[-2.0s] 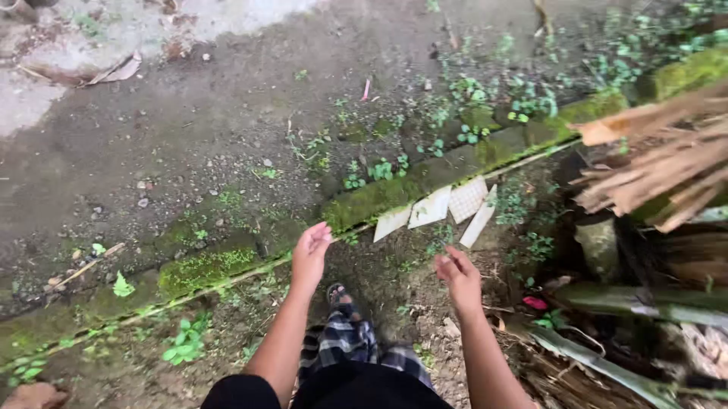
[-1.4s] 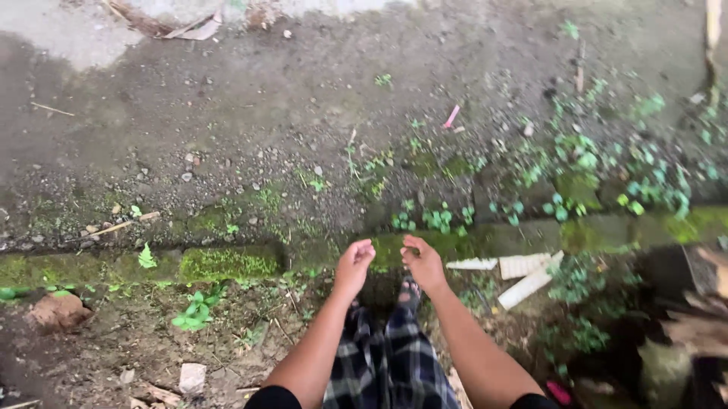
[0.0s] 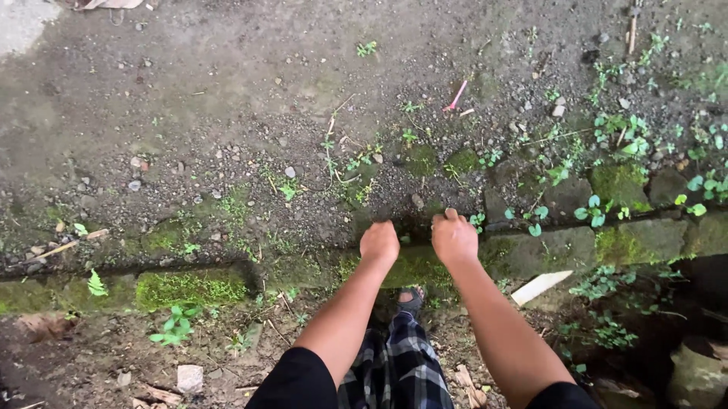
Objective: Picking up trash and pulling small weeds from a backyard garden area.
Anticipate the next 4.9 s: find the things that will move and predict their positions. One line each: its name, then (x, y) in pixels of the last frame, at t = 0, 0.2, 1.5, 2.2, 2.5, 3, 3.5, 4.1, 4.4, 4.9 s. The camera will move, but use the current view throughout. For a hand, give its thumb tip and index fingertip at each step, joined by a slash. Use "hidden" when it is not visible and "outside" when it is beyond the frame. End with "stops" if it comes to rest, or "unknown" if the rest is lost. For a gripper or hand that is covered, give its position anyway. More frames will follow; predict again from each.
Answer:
small green weed with round leaves: hidden (448, 215) (438, 230) (448, 239) (448, 239) (435, 234) (425, 230) stops
thin weed sprig with oval leaves: (529, 217) (529, 217) (529, 217) (529, 217) (529, 217) (529, 217) (518, 203) (510, 204) (520, 206) (520, 206)
left hand: (388, 235)/(390, 235) (386, 242)/(386, 242) (401, 243)/(394, 239) (395, 221)/(394, 212) (440, 233)/(417, 233) (437, 237)/(424, 236) (409, 229)/(404, 241) (416, 263)/(412, 245) (409, 238)/(405, 222) (416, 237)/(403, 219)
right hand: (437, 227)/(441, 228) (435, 235)/(443, 232) (446, 221)/(444, 219) (477, 223)/(479, 220) (476, 223)/(478, 228) (488, 219)/(498, 217) (525, 220)/(526, 224) (525, 211)/(522, 189) (542, 186)/(546, 181) (484, 208)/(474, 188)

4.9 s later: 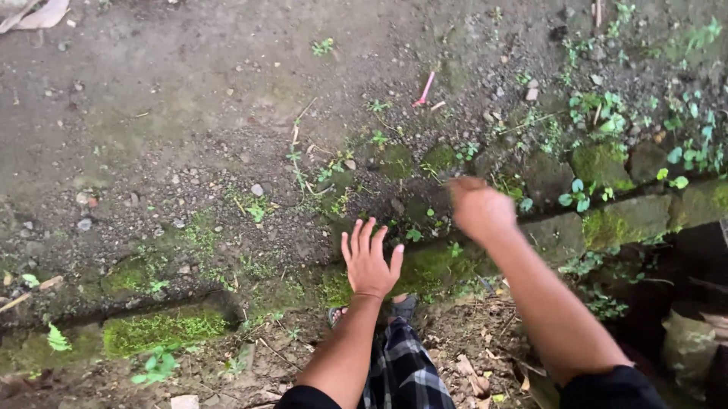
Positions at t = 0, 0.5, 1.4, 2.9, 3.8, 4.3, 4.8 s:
long pale-stemmed weed: (299, 170) (299, 170) (299, 170) (299, 184) (283, 214) (306, 195) (306, 195)
right hand: (467, 206)/(456, 185) (381, 153)/(382, 144) (339, 175)/(333, 165) (280, 164)/(299, 150) (299, 214)/(308, 210) (324, 174)/(333, 157) (349, 167)/(355, 163)

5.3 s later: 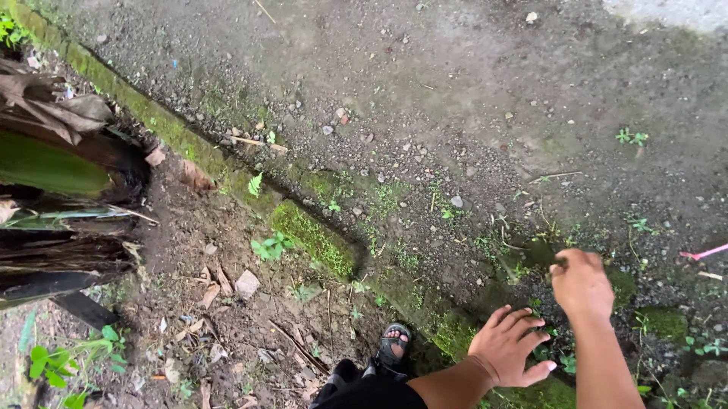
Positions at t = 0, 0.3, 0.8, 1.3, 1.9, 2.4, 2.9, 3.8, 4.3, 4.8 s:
left hand: (551, 369)/(542, 336) (552, 371)/(546, 337) (555, 364)/(548, 333) (556, 367)/(547, 333) (558, 367)/(553, 328) (563, 366)/(556, 338) (570, 369)/(566, 343) (569, 373)/(568, 349) (565, 370)/(562, 346) (564, 371)/(562, 346)
right hand: (556, 267)/(562, 256) (573, 269)/(587, 260) (577, 266)/(591, 258) (530, 278)/(530, 273) (546, 320)/(547, 322) outside outside outside outside outside

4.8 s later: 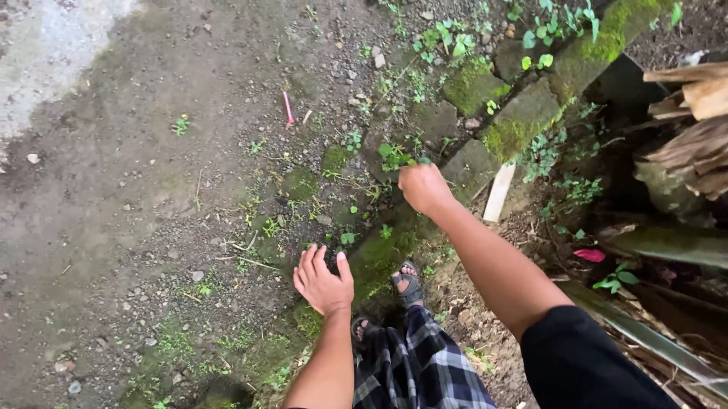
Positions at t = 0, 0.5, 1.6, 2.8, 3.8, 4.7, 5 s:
left hand: (339, 255)/(322, 248) (339, 253)/(320, 246) (338, 253)/(320, 246) (336, 257)/(320, 248) (316, 286)/(308, 275) outside/(302, 398) outside
right hand: (412, 188)/(407, 188) (393, 177)/(387, 161) (397, 226)/(389, 217) (349, 203)/(365, 201) (540, 287)/(542, 274) (396, 362)/(395, 346) (344, 401)/(334, 376)

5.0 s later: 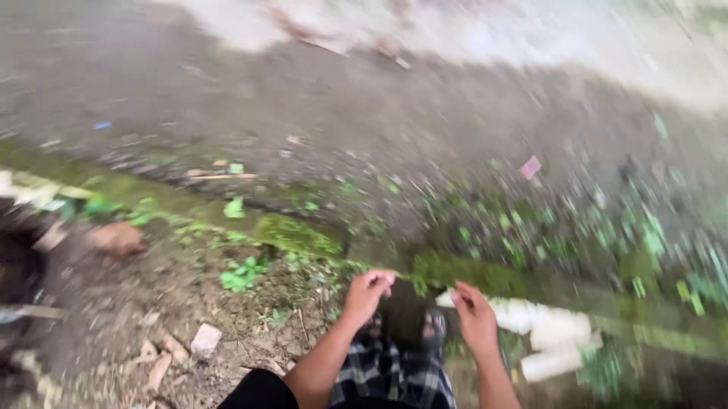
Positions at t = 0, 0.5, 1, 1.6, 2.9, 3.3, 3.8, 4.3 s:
left hand: (387, 278)/(390, 274) (329, 302)/(313, 283) (283, 360)/(266, 351) outside outside outside outside outside
right hand: (454, 297)/(458, 283) (487, 239)/(486, 237) (439, 236)/(437, 209) (303, 301)/(290, 287) outside outside outside outside

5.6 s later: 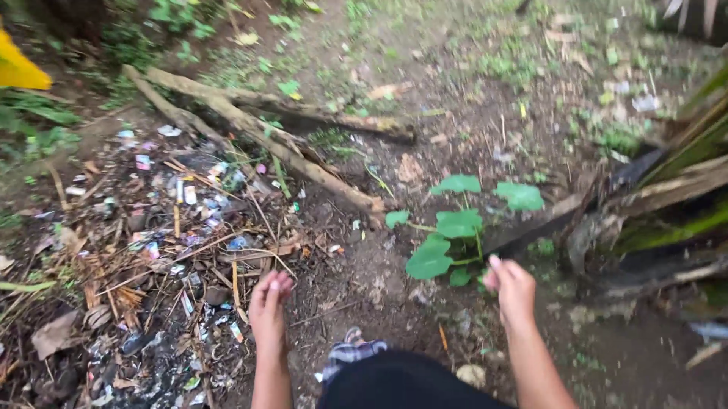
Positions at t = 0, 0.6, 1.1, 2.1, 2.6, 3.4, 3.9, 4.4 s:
left hand: (274, 283)/(277, 273) (303, 168)/(304, 160) (382, 76)/(385, 69) outside (438, 10)/(440, 10) outside outside outside
right hand: (494, 263)/(491, 275) (474, 195)/(485, 185) (507, 106)/(512, 101) (528, 45)/(537, 52) (547, 6)/(555, 13) outside outside outside

